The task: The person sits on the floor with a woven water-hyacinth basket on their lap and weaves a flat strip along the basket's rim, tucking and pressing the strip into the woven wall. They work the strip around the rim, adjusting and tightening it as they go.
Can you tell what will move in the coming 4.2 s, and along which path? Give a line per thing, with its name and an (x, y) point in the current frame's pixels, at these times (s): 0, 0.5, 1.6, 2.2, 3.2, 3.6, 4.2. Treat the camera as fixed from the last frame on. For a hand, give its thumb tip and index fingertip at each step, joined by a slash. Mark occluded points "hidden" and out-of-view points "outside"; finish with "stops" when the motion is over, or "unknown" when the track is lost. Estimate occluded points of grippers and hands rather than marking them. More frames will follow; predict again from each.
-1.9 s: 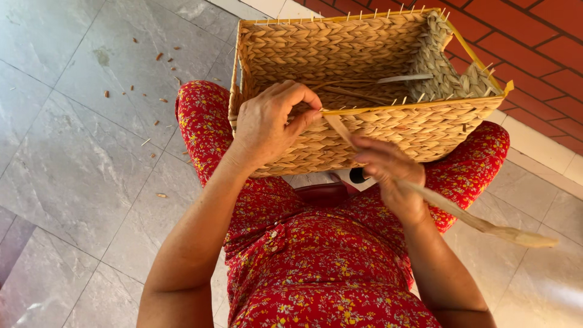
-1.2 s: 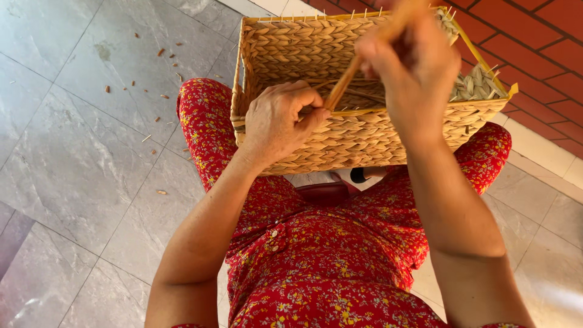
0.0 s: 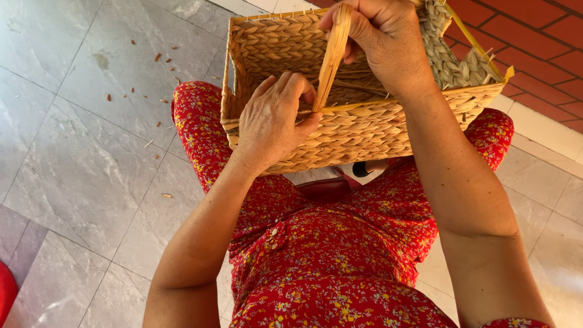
flat water-hyacinth strip: (334, 53) (328, 59) (327, 74) (349, 198) (384, 95) (339, 48) (344, 62)
left hand: (319, 113)/(305, 99) (314, 117)/(305, 100) (317, 103)/(307, 101) (317, 101)/(304, 102) (325, 117)/(321, 104) (329, 109)/(322, 105) (329, 113)/(311, 104)
right hand: (342, 10)/(330, 22) (337, 14)/(326, 27) (333, 115)/(335, 104) (369, 171)/(352, 158) (354, 93)/(354, 93) (355, 12)/(351, 11) (365, 24)/(350, 29)

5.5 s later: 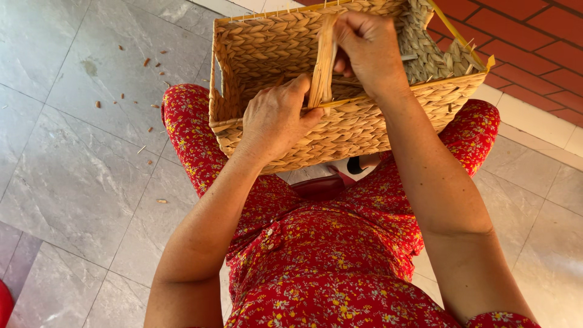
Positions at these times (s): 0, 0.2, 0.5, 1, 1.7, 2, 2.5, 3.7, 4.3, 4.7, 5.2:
flat water-hyacinth strip: (324, 59) (320, 64) (318, 67) (333, 119) (395, 141) (357, 171) (335, 55) (326, 58) (327, 69) (331, 117) (350, 155)
left hand: (322, 112)/(306, 97) (315, 113)/(302, 99) (310, 98)/(304, 101) (312, 92)/(303, 97) (314, 97)/(303, 90) (314, 106)/(310, 97) (316, 106)/(310, 99) (316, 111)/(302, 95) (317, 96)/(310, 98) stops
right hand: (334, 18)/(327, 34) (323, 32)/(317, 46) (358, 55)/(348, 42) (363, 163)/(366, 157) (362, 131)/(356, 122) (342, 170)/(338, 156) (345, 37)/(358, 32) (332, 22)/(323, 30) (342, 94)/(340, 84) (350, 154)/(357, 149) (343, 147)/(332, 132)

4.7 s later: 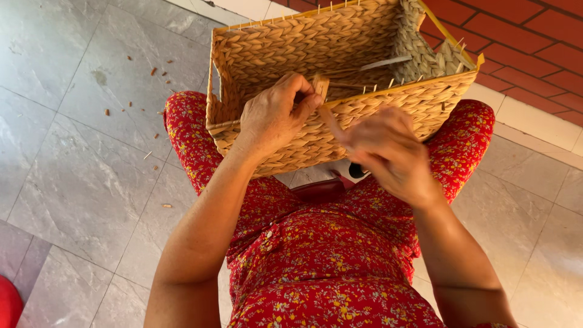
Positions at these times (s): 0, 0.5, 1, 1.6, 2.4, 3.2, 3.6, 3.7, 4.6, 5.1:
flat water-hyacinth strip: (332, 120) (352, 158) (352, 135) (320, 44) (333, 66) (323, 77) (342, 118) (371, 133) (337, 120) (363, 11)
left hand: (320, 99)/(307, 101) (321, 98)/(307, 99) (321, 120)/(327, 100) (324, 99)/(315, 100) (333, 112)/(321, 107) (322, 98)/(314, 102) (321, 95)/(311, 100) (322, 94)/(314, 101) (318, 108)/(322, 101) (337, 97)/(330, 105)
right hand: (350, 156)/(357, 151) (345, 150)/(333, 135) (377, 167)/(362, 163) (323, 5)/(324, 14) (337, 41)/(329, 45) (350, 76)/(346, 56) (367, 134)/(372, 130) (406, 150)/(409, 146) (351, 136)/(344, 124) (454, 88)/(475, 63)

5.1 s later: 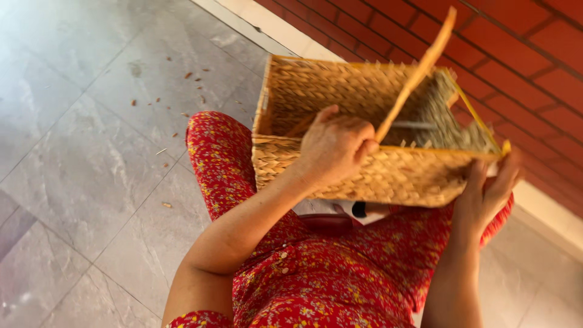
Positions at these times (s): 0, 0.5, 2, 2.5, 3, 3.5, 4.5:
woven water-hyacinth basket: (369, 130) (351, 156) (343, 152) (343, 153) stops
flat water-hyacinth strip: (417, 75) (361, 124) (355, 150) (348, 153) stops
left hand: (376, 142)/(367, 147) (352, 165)/(344, 167) (339, 180)/(331, 171) (337, 183)/(330, 167) (338, 180)/(332, 169) (337, 182)/(332, 165) (340, 181)/(336, 167)
right hand: (482, 157)/(505, 139) (445, 195)/(464, 178) (364, 129)/(357, 130) (353, 133)/(344, 135) (355, 137)/(340, 137) (356, 136)/(343, 137) (352, 141)/(340, 147)

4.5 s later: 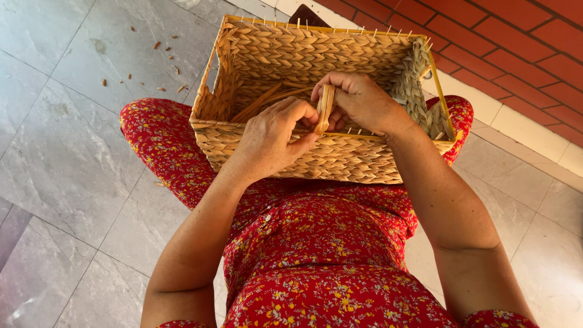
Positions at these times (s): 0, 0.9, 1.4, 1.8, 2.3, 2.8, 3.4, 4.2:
flat water-hyacinth strip: (325, 108) (325, 132) (322, 186) (369, 170) (356, 83) (358, 100) (338, 116) (334, 121)
left hand: (317, 136)/(310, 120) (321, 129)/(312, 122) (321, 130)/(313, 123) (317, 142)/(324, 132) (328, 132)/(323, 130) (335, 133)/(327, 127) (332, 140)/(321, 125) (323, 142)/(318, 126)
right hand: (328, 93)/(317, 100) (326, 163)/(332, 159) (334, 179)/(326, 170) (362, 172)/(356, 166) (356, 88)/(352, 53) (369, 90)/(356, 66) (341, 102)/(334, 102) (337, 122)/(322, 114)

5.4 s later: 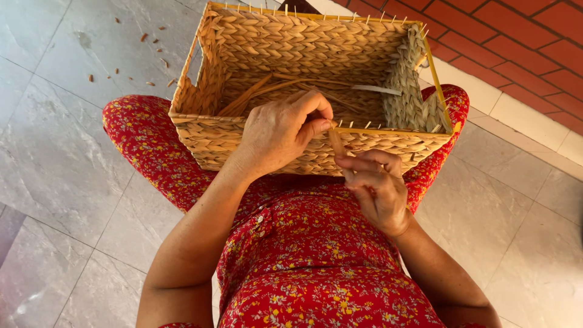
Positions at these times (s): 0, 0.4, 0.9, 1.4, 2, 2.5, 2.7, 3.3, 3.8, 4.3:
flat water-hyacinth strip: (340, 150) (349, 160) (344, 82) (342, 111) (333, 115) (332, 114) (334, 115) (348, 103) (347, 119) (345, 137)
left hand: (331, 123)/(320, 113) (324, 139)/(328, 127) (336, 124)/(326, 123) (339, 133)/(328, 123) (328, 139)/(318, 122) (328, 139)/(316, 122) (328, 139)/(319, 124) (344, 114)/(334, 109) (349, 105)/(335, 106) (342, 117)/(329, 115)
right hand: (342, 178)/(353, 179) (380, 205)/(389, 198) (366, 74)/(353, 51) (350, 103)/(340, 97) (343, 99)/(340, 96) (343, 102)/(341, 97) (343, 106)/(341, 101) (355, 134)/(356, 113) (350, 145)/(353, 142) (349, 155)/(341, 143)

